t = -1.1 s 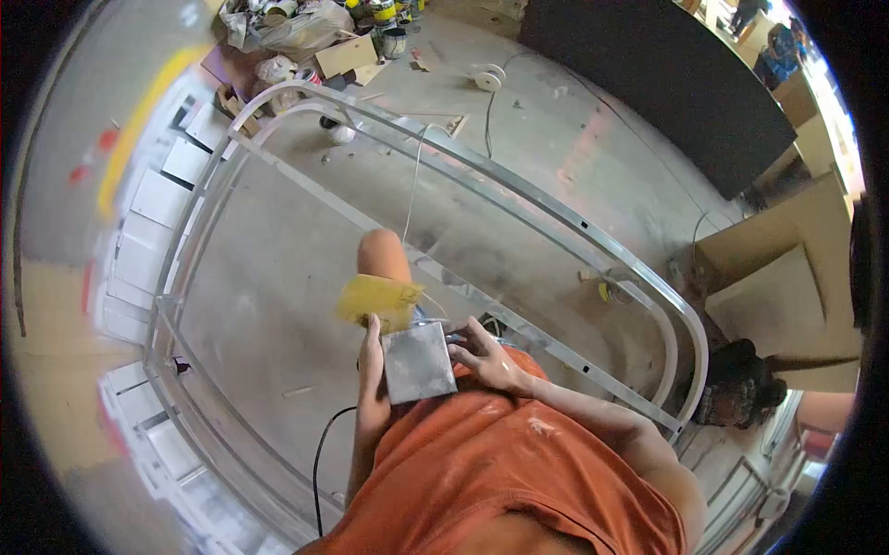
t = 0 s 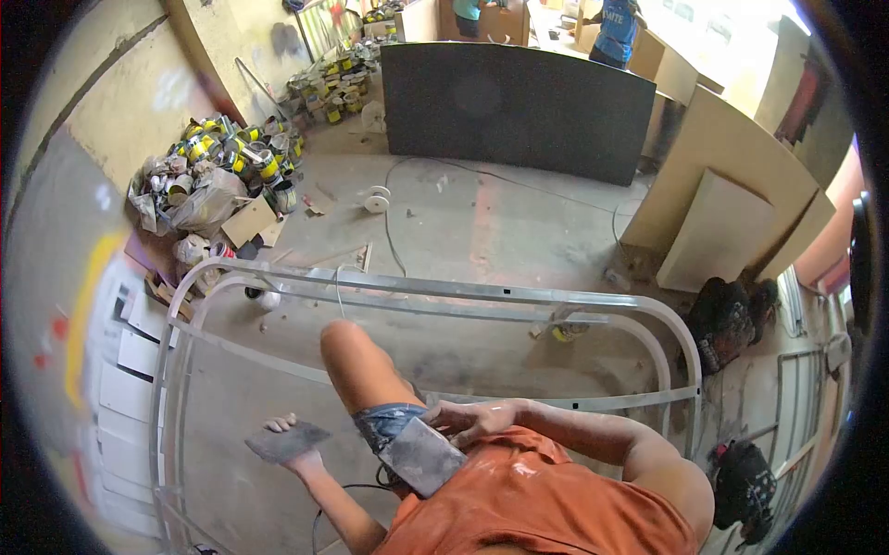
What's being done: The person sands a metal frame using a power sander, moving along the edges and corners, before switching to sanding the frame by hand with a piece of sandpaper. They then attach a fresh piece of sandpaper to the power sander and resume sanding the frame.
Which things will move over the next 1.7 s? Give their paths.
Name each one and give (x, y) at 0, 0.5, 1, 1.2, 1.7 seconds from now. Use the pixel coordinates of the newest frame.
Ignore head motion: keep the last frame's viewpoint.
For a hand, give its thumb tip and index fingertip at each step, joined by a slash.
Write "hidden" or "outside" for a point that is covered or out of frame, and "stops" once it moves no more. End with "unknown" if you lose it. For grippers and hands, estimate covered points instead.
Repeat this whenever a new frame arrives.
yellow-backed sandpaper sheet: (286, 441) (330, 465) (380, 517) (385, 512) (388, 512)
left hand: (261, 427)/(273, 422) (369, 433)/(373, 421) (406, 475)/(399, 440) (402, 472)/(396, 439) (399, 465)/(390, 439)
right hand: (449, 442)/(422, 425) (460, 438)/(429, 414) (465, 452)/(429, 419) (464, 452)/(425, 417) (455, 448)/(438, 428)

